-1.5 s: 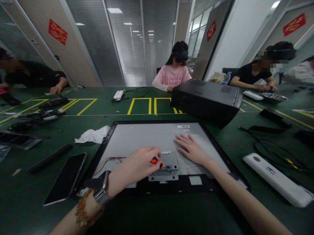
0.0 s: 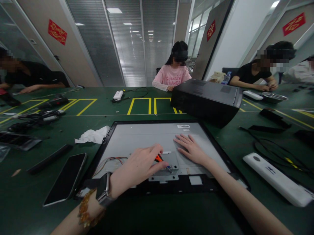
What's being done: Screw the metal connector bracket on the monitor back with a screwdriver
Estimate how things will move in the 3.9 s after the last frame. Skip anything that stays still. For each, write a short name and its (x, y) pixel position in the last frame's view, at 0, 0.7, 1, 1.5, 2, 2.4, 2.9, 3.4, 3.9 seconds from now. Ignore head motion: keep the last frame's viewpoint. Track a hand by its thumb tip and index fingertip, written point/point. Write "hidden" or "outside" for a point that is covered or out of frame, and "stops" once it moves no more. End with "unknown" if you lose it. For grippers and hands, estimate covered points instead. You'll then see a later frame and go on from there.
orange and black screwdriver: (160, 159) (160, 161) (161, 164) (161, 164) (161, 161) (162, 164) (163, 162) (160, 163) (159, 168)
left hand: (166, 161)/(161, 156) (165, 162)/(163, 160) (162, 163)/(165, 162) (155, 169)/(163, 167) (165, 163)/(159, 159) (163, 166)/(164, 163) (161, 164)/(165, 160) (159, 167)/(160, 164) (174, 175)/(158, 167)

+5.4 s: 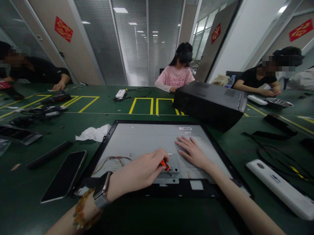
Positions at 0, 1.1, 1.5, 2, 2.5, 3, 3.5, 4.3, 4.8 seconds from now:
left hand: (164, 167)/(168, 166) (163, 165)/(165, 163) (166, 165)/(161, 163) (165, 162)/(161, 160) (164, 163)/(165, 161) (160, 167)/(165, 163) (166, 164)/(161, 165) (166, 164)/(164, 163) (172, 169)/(161, 165)

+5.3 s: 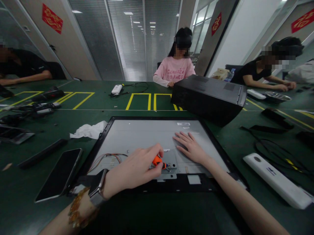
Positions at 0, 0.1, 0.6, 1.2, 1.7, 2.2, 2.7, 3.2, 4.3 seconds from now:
left hand: (160, 164)/(162, 160) (158, 166)/(162, 159) (165, 157)/(155, 154) (156, 156)/(157, 153) (155, 157)/(158, 155) (162, 161)/(161, 155) (157, 163)/(165, 158) (162, 163)/(157, 162) (158, 166)/(164, 164)

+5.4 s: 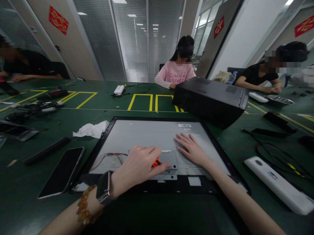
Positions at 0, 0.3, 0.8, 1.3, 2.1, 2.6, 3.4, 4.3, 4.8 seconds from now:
orange and black screwdriver: (158, 163) (163, 160) (164, 162) (155, 161) (138, 156) (139, 156) (142, 161) stops
left hand: (168, 163)/(157, 160) (164, 161)/(168, 157) (164, 165)/(170, 152) (153, 161)/(152, 151) (136, 155)/(135, 146) (136, 156)/(136, 146) (138, 161)/(143, 151) (136, 160)/(140, 150) (139, 162)/(140, 154)

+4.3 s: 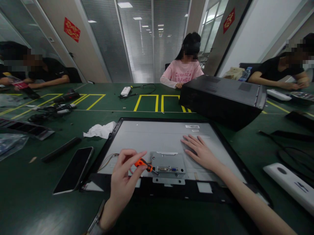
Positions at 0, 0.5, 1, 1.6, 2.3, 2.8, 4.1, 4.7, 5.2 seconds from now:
left hand: (142, 163)/(146, 153) (145, 164)/(147, 157) (144, 163)/(145, 154) (145, 162)/(142, 156) (145, 164)/(148, 155) (141, 164)/(149, 155) (141, 162)/(148, 153) (141, 164)/(147, 152) (138, 164)/(143, 147)

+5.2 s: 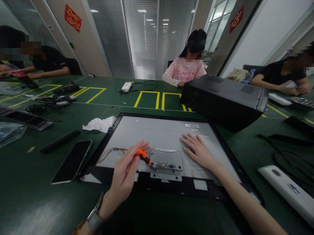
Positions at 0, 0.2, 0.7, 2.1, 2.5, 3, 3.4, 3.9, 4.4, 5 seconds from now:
orange and black screwdriver: (145, 158) (145, 161) (147, 160) (143, 165) (152, 166) (157, 168) (158, 167) (156, 168) (157, 157) (168, 150)
left hand: (137, 158)/(143, 142) (142, 159)/(147, 152) (143, 161)/(147, 149) (139, 159)/(141, 159) (145, 164)/(150, 160) (152, 169)/(156, 165) (153, 168)/(158, 163) (151, 168)/(157, 165) (155, 157)/(148, 150) (167, 148)/(166, 139)

